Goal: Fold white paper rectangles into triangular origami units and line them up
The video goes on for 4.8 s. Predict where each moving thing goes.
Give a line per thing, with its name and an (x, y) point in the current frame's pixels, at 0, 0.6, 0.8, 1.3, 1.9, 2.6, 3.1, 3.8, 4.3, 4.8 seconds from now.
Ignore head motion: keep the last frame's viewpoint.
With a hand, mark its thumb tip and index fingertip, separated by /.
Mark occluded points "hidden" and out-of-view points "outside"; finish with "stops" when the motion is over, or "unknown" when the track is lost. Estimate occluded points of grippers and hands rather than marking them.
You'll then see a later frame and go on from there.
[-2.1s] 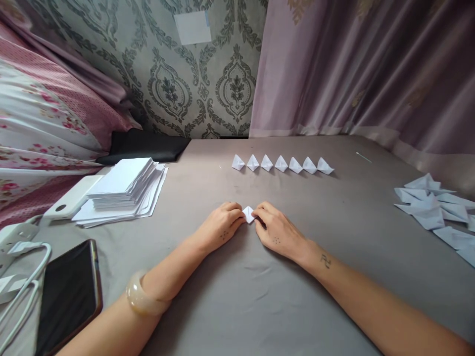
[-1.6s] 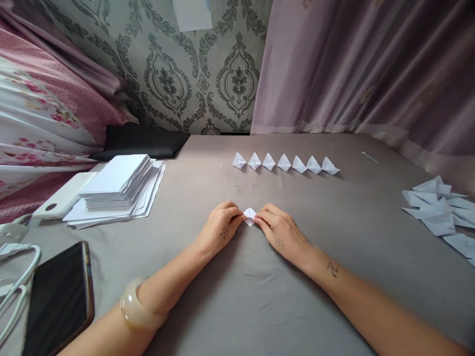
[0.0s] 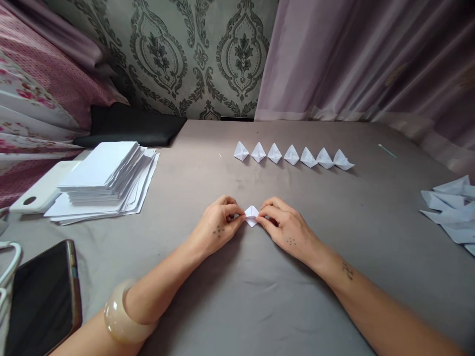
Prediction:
left hand: (245, 216)/(247, 220) (246, 214)/(245, 221) (246, 213)/(244, 219) (244, 212)/(243, 211) (241, 230)/(250, 221) (247, 218)/(246, 215) (255, 220)/(252, 218) (251, 217)/(249, 217) (248, 222)/(245, 222) (245, 220)/(243, 222)
right hand: (261, 217)/(259, 222) (261, 215)/(257, 222) (259, 212)/(261, 222) (258, 212)/(265, 215) (269, 229)/(253, 215) (261, 222)/(256, 223) (257, 221)/(247, 215) (254, 218)/(256, 214) (263, 216)/(259, 221) (258, 216)/(254, 220)

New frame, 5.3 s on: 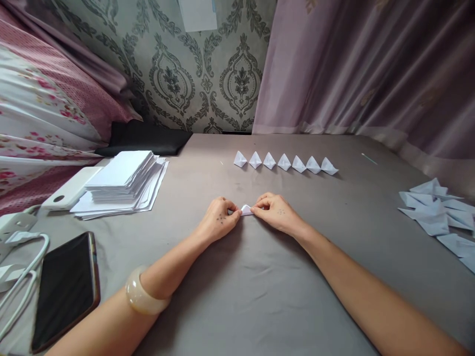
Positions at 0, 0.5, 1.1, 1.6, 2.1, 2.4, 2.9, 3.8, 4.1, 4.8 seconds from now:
white folded origami unit: (246, 211) (246, 210) (247, 212) (249, 205) (251, 205) (251, 203) (251, 202) (246, 216) stops
left hand: (240, 211)/(238, 215) (241, 214)/(237, 216) (241, 215)/(244, 210) (248, 207)/(246, 209) (254, 210)/(248, 218) (255, 211)/(246, 221) (250, 207)/(249, 205) (247, 213)/(248, 215) (245, 212)/(246, 215) (231, 216)/(238, 213)
right hand: (252, 209)/(253, 216) (252, 210)/(254, 215) (254, 213)/(250, 211) (264, 189)/(255, 200) (255, 200)/(260, 211) (259, 196)/(257, 210) (256, 200)/(250, 203) (250, 214)/(245, 214) (250, 214)/(244, 213) (255, 215)/(247, 214)

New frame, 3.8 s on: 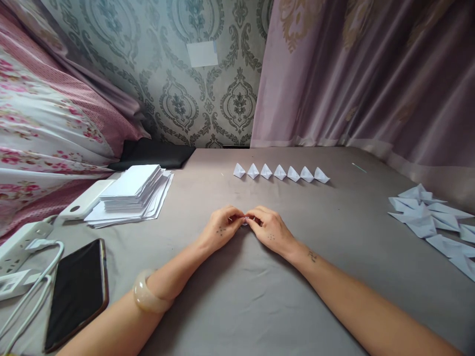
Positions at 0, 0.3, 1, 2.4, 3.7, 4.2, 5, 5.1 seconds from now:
left hand: (245, 218)/(247, 221) (243, 218)/(245, 221) (230, 221)/(237, 219) (233, 219)/(237, 221) (234, 217)/(242, 197) (245, 213)/(242, 213) (247, 221)/(247, 220) (245, 221)/(245, 221)

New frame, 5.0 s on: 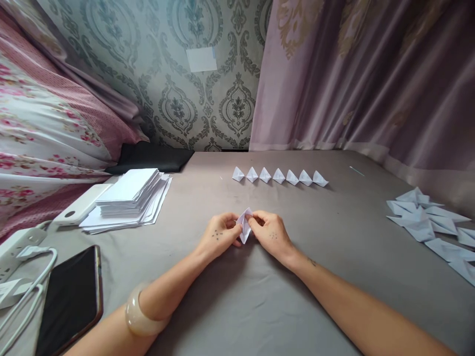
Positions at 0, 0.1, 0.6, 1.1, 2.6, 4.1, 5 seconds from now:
white folded origami unit: (245, 225) (244, 223) (239, 219) (236, 217) (224, 172) stops
left hand: (246, 225)/(246, 224) (244, 226)/(244, 226) (237, 219)/(239, 219) (235, 220)/(235, 207) (204, 190)/(203, 195) (143, 191)/(130, 194) (125, 182)/(125, 185)
right hand: (248, 216)/(245, 222) (248, 215)/(243, 220) (248, 217)/(245, 217) (242, 230)/(239, 236) (226, 178)/(224, 181) (240, 238)/(233, 234) (236, 235)/(231, 232)

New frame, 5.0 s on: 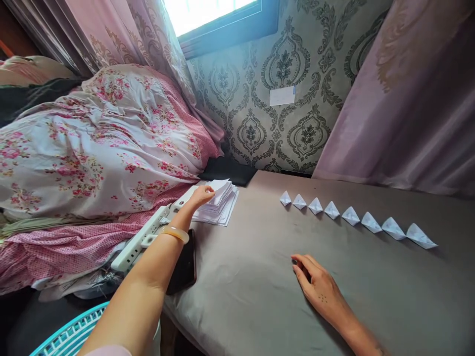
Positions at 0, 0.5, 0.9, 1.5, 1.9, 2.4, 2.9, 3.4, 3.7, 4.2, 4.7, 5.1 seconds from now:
white paper rectangle: (215, 190) (269, 205) (295, 257) (301, 254) (302, 249) (300, 255) (297, 248) stops
left hand: (215, 192)/(214, 194) (257, 216)/(255, 215) (283, 258)/(279, 256) (288, 255)/(282, 261) (294, 255)/(287, 256) (283, 260)/(290, 264) (286, 245)/(279, 255) (285, 242)/(278, 253) (285, 242)/(278, 253) (285, 243)/(281, 246) (285, 251)/(291, 250) (283, 254)/(289, 248)
right hand: (296, 266)/(290, 261) (311, 263)/(313, 244) (317, 274)/(301, 253) (313, 266)/(313, 273) (316, 260)/(318, 265) (320, 275)/(314, 271) (316, 254)/(318, 268) (315, 253)/(322, 268) (314, 253)/(322, 268) (314, 252)/(318, 257) (304, 268)/(299, 255) (295, 275)/(293, 256)

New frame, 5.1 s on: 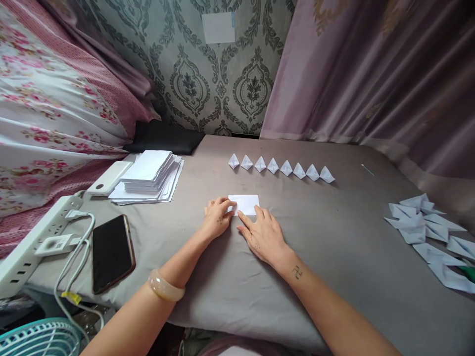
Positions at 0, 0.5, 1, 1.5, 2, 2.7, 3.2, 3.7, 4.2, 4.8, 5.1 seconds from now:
left hand: (231, 212)/(237, 205) (229, 213)/(239, 210) (250, 209)/(246, 212) (241, 202)/(238, 210) (232, 216)/(241, 210) (239, 210)/(237, 213) (237, 203)/(235, 212) (237, 204)/(234, 212) (237, 203)/(234, 212) (238, 204)/(242, 205) (237, 207)/(242, 206)
right hand: (240, 227)/(240, 212) (256, 225)/(256, 215) (277, 206)/(270, 208) (266, 218)/(252, 205) (262, 223)/(251, 212) (256, 210)/(255, 214) (255, 206)/(259, 214) (253, 205)/(259, 215) (253, 205)/(259, 214) (253, 205)/(250, 203) (248, 214)/(244, 208)

